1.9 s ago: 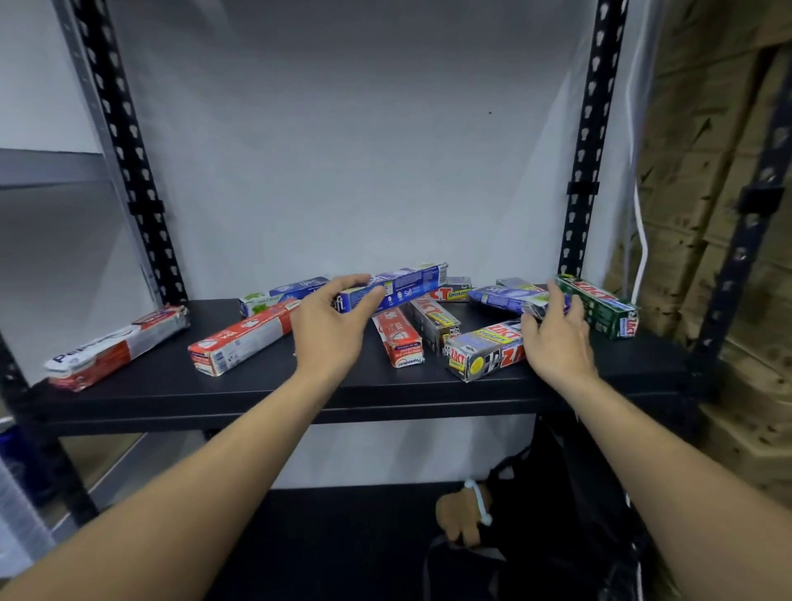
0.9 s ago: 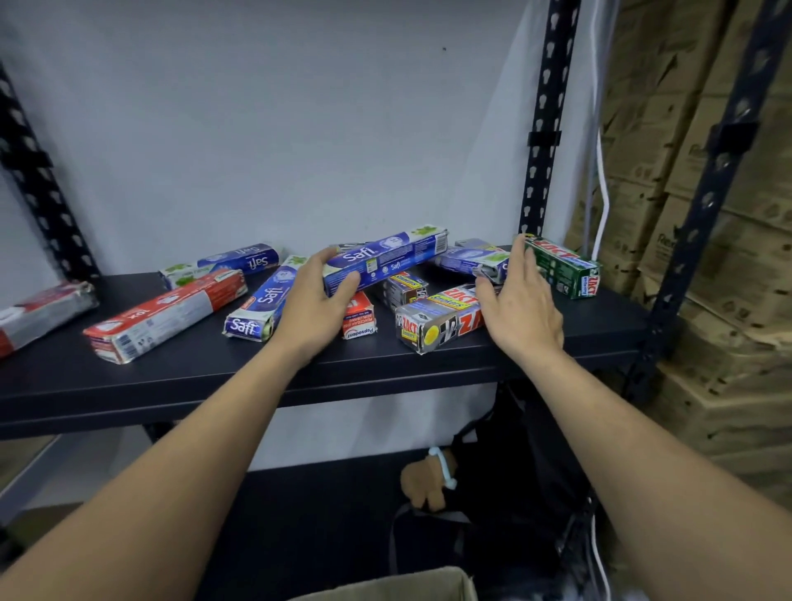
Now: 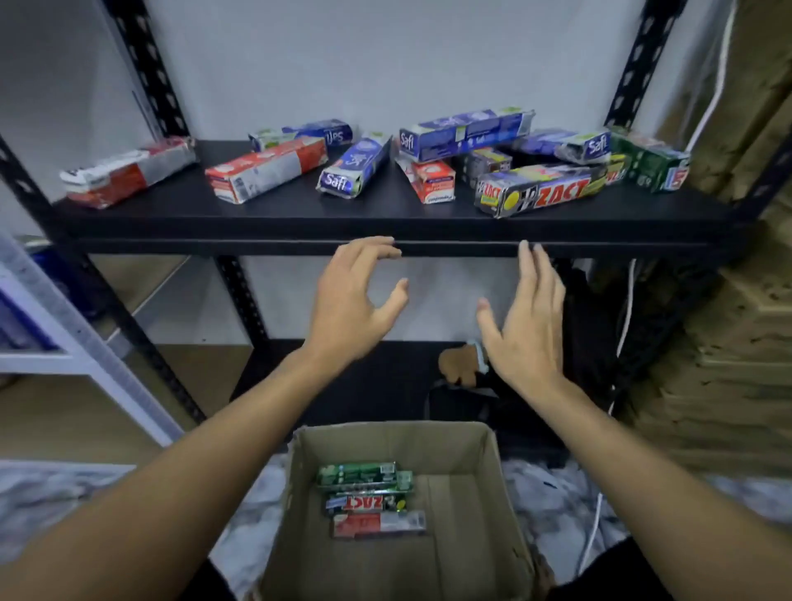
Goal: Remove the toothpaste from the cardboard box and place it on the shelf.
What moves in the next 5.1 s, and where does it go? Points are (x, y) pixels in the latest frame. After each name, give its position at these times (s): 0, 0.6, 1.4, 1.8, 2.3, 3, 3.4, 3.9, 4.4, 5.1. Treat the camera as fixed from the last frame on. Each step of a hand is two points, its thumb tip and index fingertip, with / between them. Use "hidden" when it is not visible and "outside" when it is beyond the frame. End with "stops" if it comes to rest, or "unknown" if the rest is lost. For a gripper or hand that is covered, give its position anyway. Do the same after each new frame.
red and white Pepsodent toothpaste box: (379, 523) (379, 523) (379, 523) (378, 524) (375, 555) (375, 560) (379, 546) (353, 497) (252, 351) (120, 111)
green Zact toothpaste box: (366, 503) (366, 503) (366, 503) (366, 503) (366, 503) (367, 514) (406, 518) (406, 465) (364, 293) (342, 144)
left hand: (403, 282)/(395, 256) (363, 511)/(358, 490) (351, 541)/(354, 509) (348, 545)/(348, 517) (355, 571)/(343, 545) (353, 579)/(347, 553) (368, 561)/(361, 538) (352, 507)/(348, 482) (234, 341)/(228, 326) (111, 99)/(96, 88)
right hand: (484, 299)/(528, 245) (413, 511)/(419, 477) (415, 526)/(413, 510) (417, 523)/(415, 513) (416, 544)/(415, 547) (398, 533)/(395, 503) (433, 532)/(434, 511) (426, 470)/(412, 452) (392, 293)/(375, 264) (328, 128)/(336, 110)

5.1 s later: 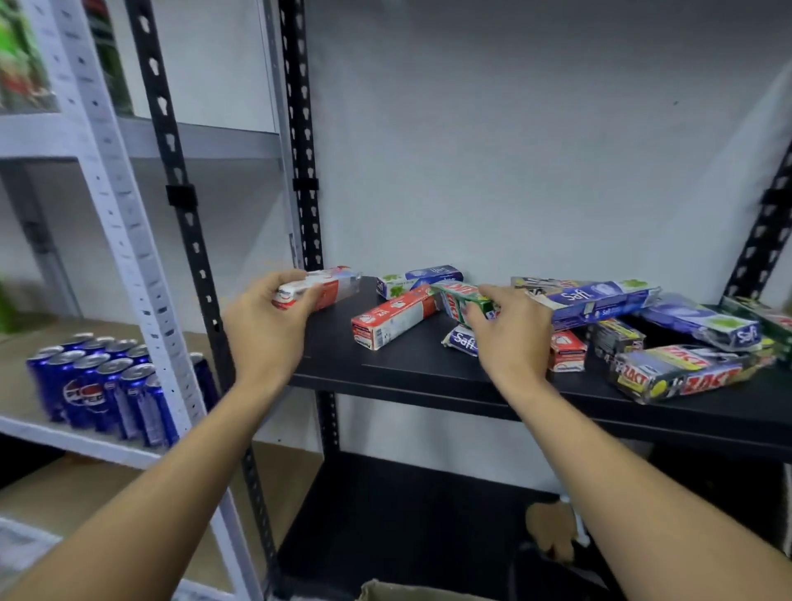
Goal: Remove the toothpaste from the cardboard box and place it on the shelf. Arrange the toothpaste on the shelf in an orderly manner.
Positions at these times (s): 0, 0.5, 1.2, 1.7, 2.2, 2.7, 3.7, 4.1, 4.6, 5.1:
red and white Pepsodent toothpaste box: (317, 289) (346, 304) (345, 312) (337, 329) stops
green Zact toothpaste box: (465, 301) (429, 321) (442, 318) (443, 326) stops
green Zact toothpaste box: outside outside outside outside outside outside outside outside (416, 582) (314, 399)
green Zact toothpaste box: outside outside outside outside outside outside outside outside (496, 587) (460, 396)
left hand: (316, 283)/(306, 274) (343, 313)/(334, 302) (345, 320)/(333, 306) (343, 370)/(317, 333) outside/(400, 584) outside outside outside outside/(389, 567) (311, 432)/(287, 367)
right hand: (472, 305)/(479, 288) (406, 343)/(412, 315) (416, 339)/(421, 321) (446, 407)/(444, 378) outside outside outside outside outside/(518, 556) (504, 426)/(511, 355)

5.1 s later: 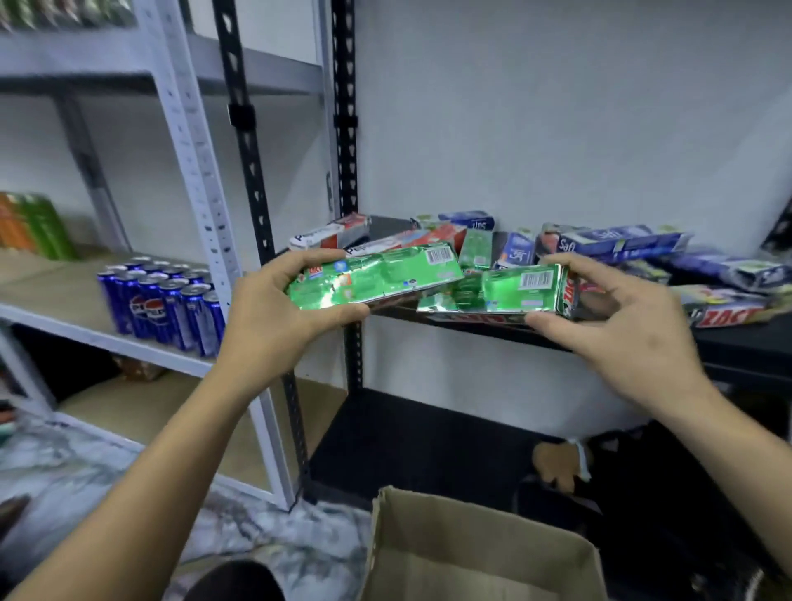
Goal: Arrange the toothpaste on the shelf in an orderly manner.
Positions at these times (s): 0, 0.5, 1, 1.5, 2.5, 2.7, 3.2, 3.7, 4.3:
red and white Pepsodent toothpaste box: (386, 243) (386, 243) (386, 243) (386, 243) (386, 243) (386, 243) (399, 249) (394, 257) (394, 257)
green Zact toothpaste box: (375, 278) (357, 195) (348, 221) (343, 218) (354, 222) (356, 227) (356, 227) (363, 224) (367, 236)
green Zact toothpaste box: (495, 292) (492, 202) (446, 189) (394, 195) (389, 210) stops
left hand: (367, 312)/(347, 259) (357, 217)/(338, 188) (329, 221)/(336, 216) (320, 228)/(334, 232) (323, 228)/(335, 230) (336, 230)/(343, 232) (396, 259)/(389, 244) (355, 220)/(344, 214) (355, 236)/(347, 235)
right hand: (532, 321)/(544, 260) (514, 224)/(521, 174) (462, 198)/(466, 165) (400, 203)/(405, 176) (409, 237)/(413, 237) (433, 257)/(435, 255) (471, 273)/(479, 264) stops

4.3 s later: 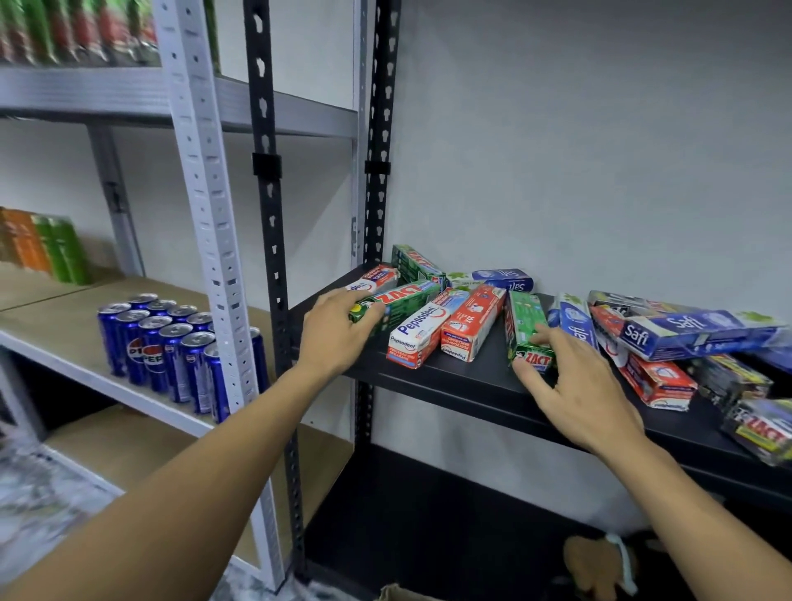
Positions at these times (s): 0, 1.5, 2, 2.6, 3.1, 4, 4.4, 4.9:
left hand: (382, 303)/(371, 296) (369, 288)/(363, 281) (365, 260)/(372, 269) (359, 257)/(368, 270) (365, 272)/(373, 273) (364, 253)/(357, 248) (367, 263)/(364, 252) (369, 262)/(363, 257)
right hand: (518, 361)/(531, 342) (491, 305)/(509, 321) (440, 277)/(442, 265) (410, 271)/(420, 262) (421, 245)/(424, 240) (425, 277)/(427, 257) (424, 279)/(440, 262) (433, 269)/(453, 273)

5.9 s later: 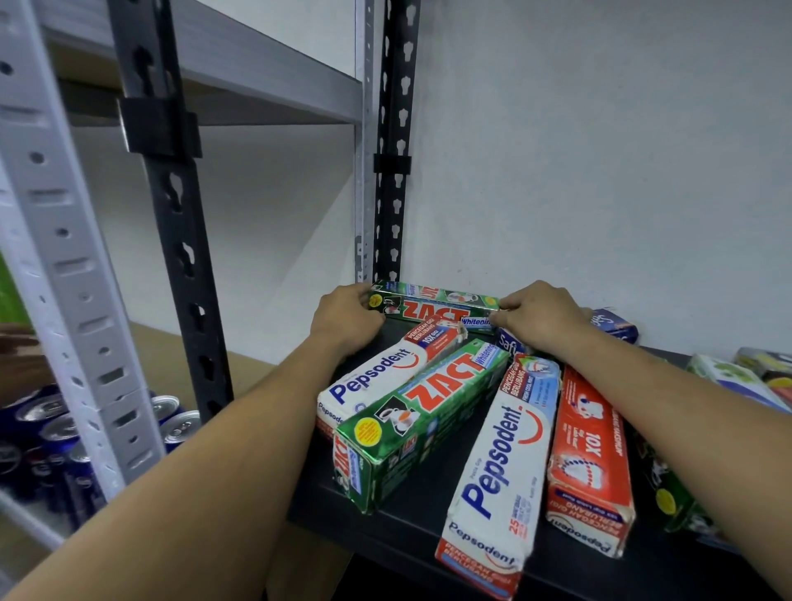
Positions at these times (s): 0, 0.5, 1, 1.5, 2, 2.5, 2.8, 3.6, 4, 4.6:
green Zact toothpaste box: (422, 416) (422, 416) (422, 416) (422, 416) (468, 407) (470, 411) (473, 406) (470, 401) (478, 407) (484, 373)
left hand: (379, 317)/(374, 285) (380, 318)/(368, 281) (365, 361)/(379, 347) (379, 387)/(388, 364) (399, 400)/(386, 355) (399, 425)/(386, 357) (402, 421)/(389, 351) (404, 424)/(394, 357) (399, 420)/(383, 356) (402, 420)/(381, 352)
right hand: (487, 309)/(499, 312) (487, 308)/(499, 311) (438, 362)/(440, 328) (401, 496)/(398, 408) (396, 487)/(455, 458) (408, 469)/(468, 453) (410, 461)/(468, 443) (423, 470)/(469, 438) (402, 472)/(489, 461) (461, 433)/(516, 386)

